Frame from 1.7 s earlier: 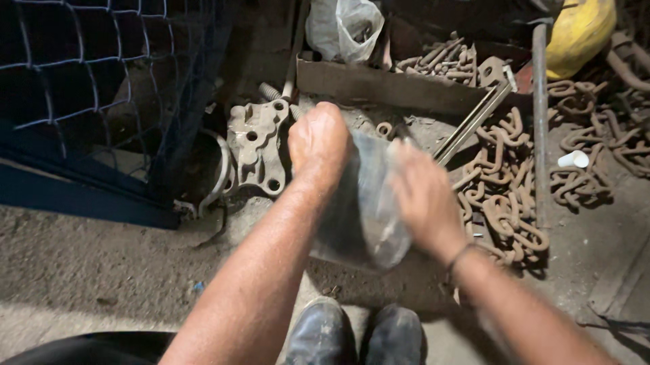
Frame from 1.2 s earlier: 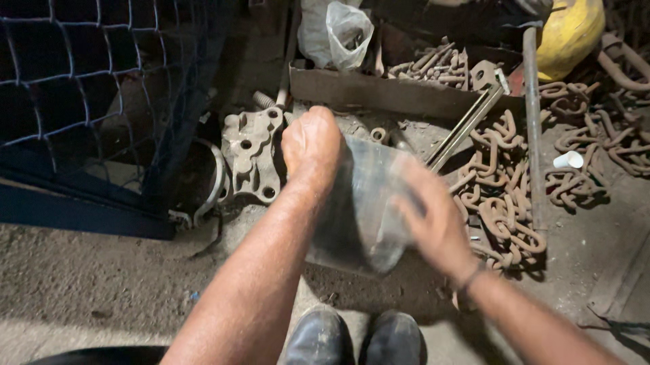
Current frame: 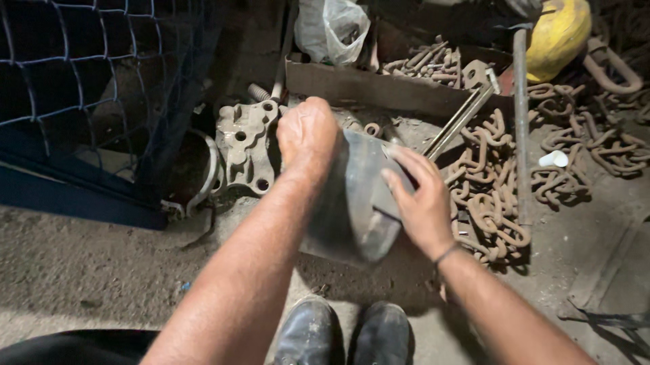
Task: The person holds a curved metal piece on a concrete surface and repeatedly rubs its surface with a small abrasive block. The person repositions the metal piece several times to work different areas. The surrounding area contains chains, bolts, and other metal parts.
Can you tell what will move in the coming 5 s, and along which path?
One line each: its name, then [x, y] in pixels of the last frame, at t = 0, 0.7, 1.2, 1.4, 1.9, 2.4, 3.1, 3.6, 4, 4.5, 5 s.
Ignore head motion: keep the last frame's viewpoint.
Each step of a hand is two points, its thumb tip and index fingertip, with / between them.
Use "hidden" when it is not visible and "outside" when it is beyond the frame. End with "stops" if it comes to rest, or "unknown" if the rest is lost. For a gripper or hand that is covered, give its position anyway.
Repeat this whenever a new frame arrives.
small gray abrasive block: [392, 195] [399, 162] [397, 173] [385, 209] [392, 193] [400, 175] [383, 219] [393, 180] [396, 184] [396, 192] [392, 209]
left hand: [322, 123]/[320, 124] [331, 111]/[320, 118] stops
right hand: [385, 174]/[392, 152] [389, 144]/[392, 132] [389, 152]/[394, 139] [382, 195]/[387, 175] [387, 181]/[393, 158] [395, 157]/[399, 145] [383, 203]/[387, 181] [387, 163]/[395, 145] [394, 168]/[401, 155] [393, 176]/[401, 161] [389, 193]/[397, 173]

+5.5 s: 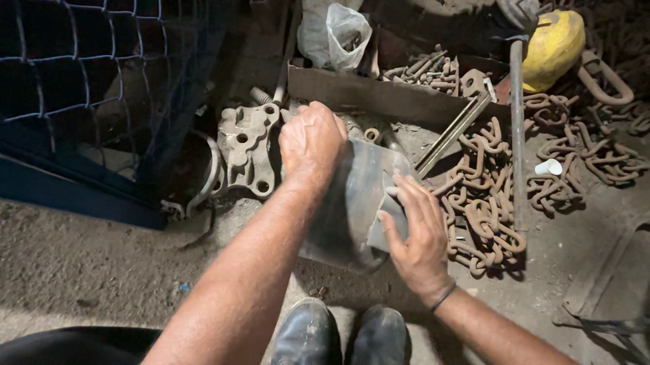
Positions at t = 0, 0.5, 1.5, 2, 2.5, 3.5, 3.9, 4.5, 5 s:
small gray abrasive block: [386, 223] [392, 208] [401, 192] [390, 197] [398, 188] [393, 182] [394, 199] [395, 192] [390, 210]
right hand: [384, 213]/[393, 189] [389, 191]/[400, 170] [397, 180]/[405, 155] [384, 182]/[396, 163] [393, 169]/[405, 150] [389, 163]/[400, 146] [385, 186]/[396, 166] [390, 176]/[399, 161] [385, 197]/[395, 177]

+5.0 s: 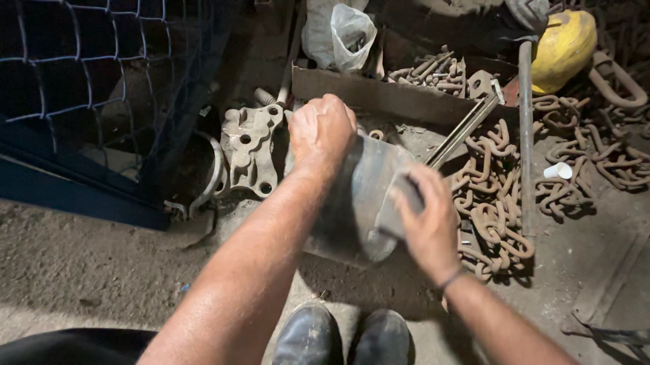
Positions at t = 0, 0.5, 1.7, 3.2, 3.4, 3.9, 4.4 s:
small gray abrasive block: [397, 208] [381, 222] [383, 219] [399, 195] [406, 173] [403, 181] [391, 208]
right hand: [393, 194]/[403, 174] [377, 217]/[389, 191] [386, 203]/[395, 184] [398, 182]/[406, 165] [399, 154]/[403, 143] [401, 164]/[407, 150] [391, 192]/[396, 175]

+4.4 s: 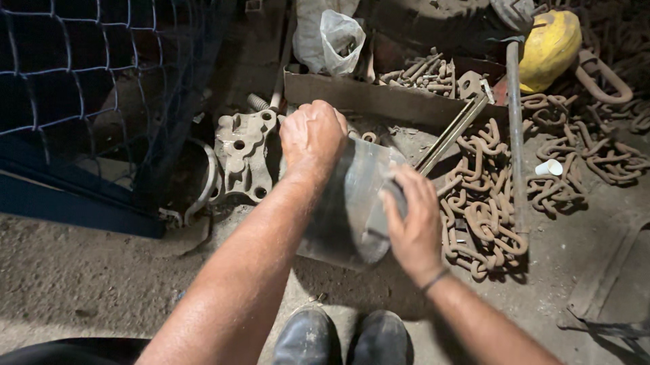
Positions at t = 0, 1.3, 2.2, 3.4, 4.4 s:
small gray abrasive block: [386, 210] [396, 185] [377, 213] stops
right hand: [386, 193]/[390, 177] [393, 175]/[399, 159] [380, 200]/[391, 178] stops

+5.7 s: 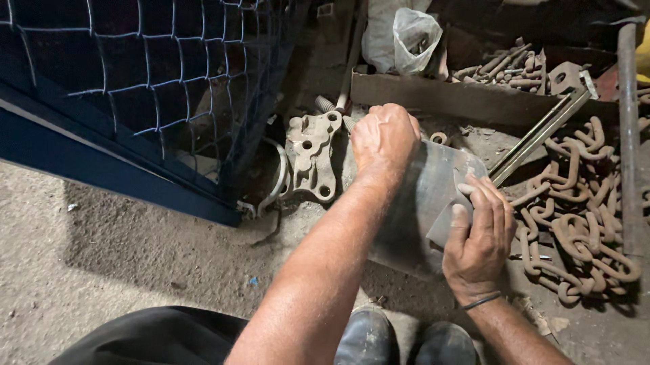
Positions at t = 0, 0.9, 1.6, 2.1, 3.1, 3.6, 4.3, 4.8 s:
small gray abrasive block: [447, 221] [446, 221] [448, 221] [445, 222] [442, 230] [440, 230] [446, 232] [466, 180]
right hand: [458, 204]/[467, 185] [456, 206]/[462, 186] [458, 206]/[463, 187] [459, 207]/[464, 187] [448, 202]/[453, 182] [448, 214]/[456, 180] [432, 227]/[452, 190] [457, 163]/[464, 146]

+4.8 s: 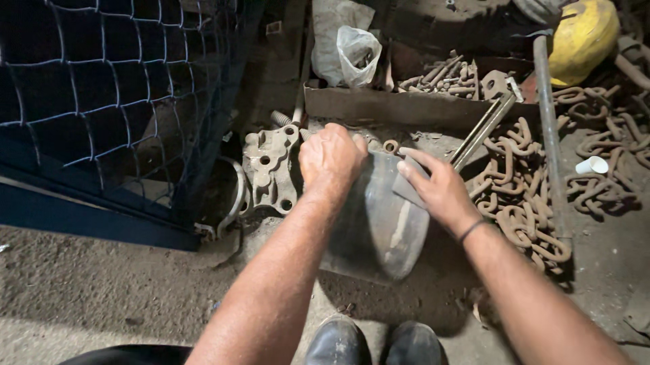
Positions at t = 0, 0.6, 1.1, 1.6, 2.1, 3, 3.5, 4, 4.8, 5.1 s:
small gray abrasive block: [410, 182] [421, 177] [420, 179] [413, 180] [413, 184] [403, 233] [402, 229] [411, 202] [400, 234] [413, 176]
left hand: [356, 136]/[337, 144] [353, 139]/[336, 146] [353, 137]/[336, 147] [348, 134]/[333, 144] stops
right hand: [400, 168]/[406, 151] [408, 162]/[407, 149] [409, 164]/[408, 151] [402, 165]/[404, 149] [400, 168]/[406, 147] [396, 219]/[400, 193] [399, 212]/[405, 188] [399, 191]/[405, 169] [392, 220]/[395, 193] [401, 161]/[406, 147]

